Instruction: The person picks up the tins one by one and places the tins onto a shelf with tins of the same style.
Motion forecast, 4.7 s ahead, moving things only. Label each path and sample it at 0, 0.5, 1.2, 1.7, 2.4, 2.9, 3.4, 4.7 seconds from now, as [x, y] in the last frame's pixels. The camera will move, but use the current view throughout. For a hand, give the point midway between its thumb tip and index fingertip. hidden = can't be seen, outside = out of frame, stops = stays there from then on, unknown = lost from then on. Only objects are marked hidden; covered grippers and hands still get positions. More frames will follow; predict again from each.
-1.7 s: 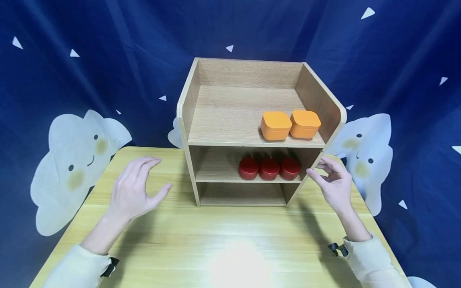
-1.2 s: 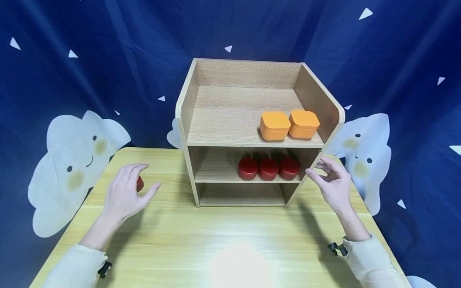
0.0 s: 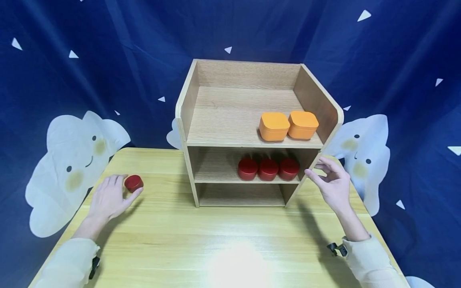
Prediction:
red round tin: [133, 183] [133, 183] [133, 183] [134, 183] [135, 185] [138, 187] [147, 191] [177, 201]
left hand: [130, 184] [128, 186] [129, 188] [129, 187] [129, 189] [132, 192] [141, 196] [172, 205]

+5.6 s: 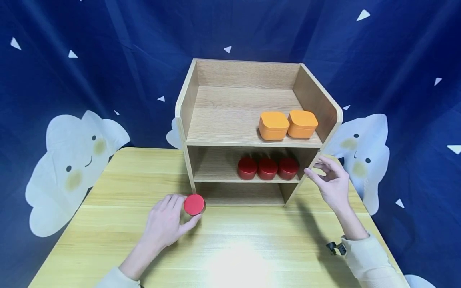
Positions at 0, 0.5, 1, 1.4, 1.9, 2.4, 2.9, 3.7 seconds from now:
red round tin: [194, 205] [203, 202] [211, 194] [217, 188] [222, 181] [226, 176] [227, 174] [227, 169]
left hand: [191, 209] [200, 205] [209, 198] [214, 191] [218, 184] [222, 180] [222, 180] [223, 175]

